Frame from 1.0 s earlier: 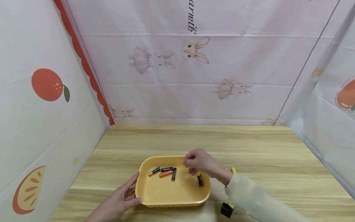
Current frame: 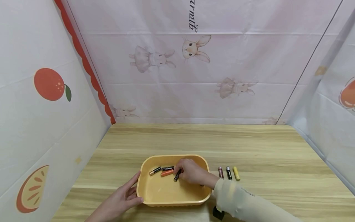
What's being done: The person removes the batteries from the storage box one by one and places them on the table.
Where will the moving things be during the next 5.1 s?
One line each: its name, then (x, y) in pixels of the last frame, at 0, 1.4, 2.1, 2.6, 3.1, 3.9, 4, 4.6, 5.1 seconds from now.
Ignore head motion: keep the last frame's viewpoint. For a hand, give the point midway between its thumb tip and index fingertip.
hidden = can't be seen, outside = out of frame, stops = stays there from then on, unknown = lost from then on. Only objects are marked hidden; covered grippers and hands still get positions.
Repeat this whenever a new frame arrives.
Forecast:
black battery with white lettering: (177, 176) (177, 162) (205, 144) (231, 139) (242, 147) (245, 168) (245, 169) (242, 173) (242, 173)
right hand: (175, 175) (175, 166) (202, 146) (226, 141) (237, 149) (241, 170) (240, 172) (239, 176) (240, 175)

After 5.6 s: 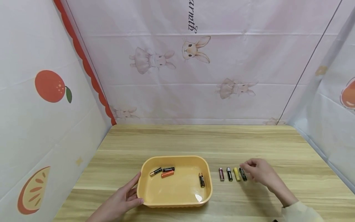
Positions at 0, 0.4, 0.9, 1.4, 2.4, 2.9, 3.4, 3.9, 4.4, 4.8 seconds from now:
orange battery: (168, 174) (168, 174) (168, 174) (168, 174) (169, 180) (168, 176) (171, 161) (187, 148) (214, 141) (232, 141)
right hand: (238, 166) (217, 152) (184, 150) (166, 165) (168, 182) (168, 178) (171, 165) (186, 152) (212, 146) (230, 146)

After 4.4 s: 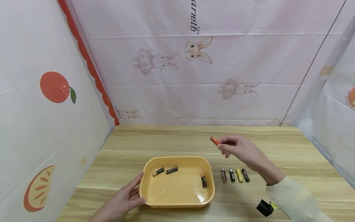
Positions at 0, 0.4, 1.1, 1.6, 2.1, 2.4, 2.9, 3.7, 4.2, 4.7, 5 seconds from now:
orange battery: (216, 142) (235, 141) (254, 156) (254, 169) (253, 174) stops
right hand: (214, 146) (232, 147) (251, 160) (251, 173) (250, 179) (249, 179) (248, 178) (249, 177) (242, 163) (213, 148) (195, 148)

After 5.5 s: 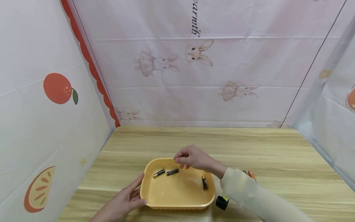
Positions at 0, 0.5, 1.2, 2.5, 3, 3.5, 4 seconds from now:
black battery with silver markings: (172, 172) (171, 173) (176, 181) (191, 154) (212, 147) (233, 147) (251, 150)
right hand: (173, 160) (169, 171) (176, 182) (189, 158) (210, 151) (230, 150) (246, 152)

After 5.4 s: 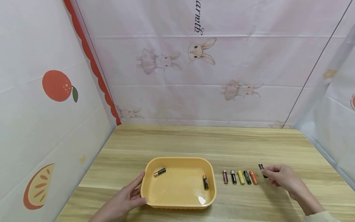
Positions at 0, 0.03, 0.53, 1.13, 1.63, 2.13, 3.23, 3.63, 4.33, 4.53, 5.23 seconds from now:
black battery with silver markings: (263, 171) (263, 171) (261, 176) stops
right hand: (259, 172) (259, 173) (257, 179) (257, 179) (258, 175) (239, 155) (163, 158) (156, 166) (161, 177) stops

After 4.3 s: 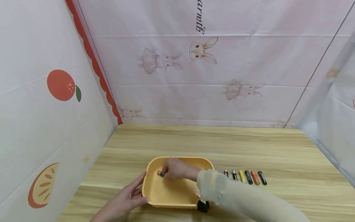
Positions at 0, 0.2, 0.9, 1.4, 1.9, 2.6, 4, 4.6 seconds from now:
black battery with copper end: (162, 175) (161, 176) (160, 176) (171, 164) (199, 152) (249, 151) (274, 170) (270, 178)
right hand: (163, 177) (162, 180) (161, 179) (170, 167) (197, 156) (245, 155) (269, 173) (267, 179)

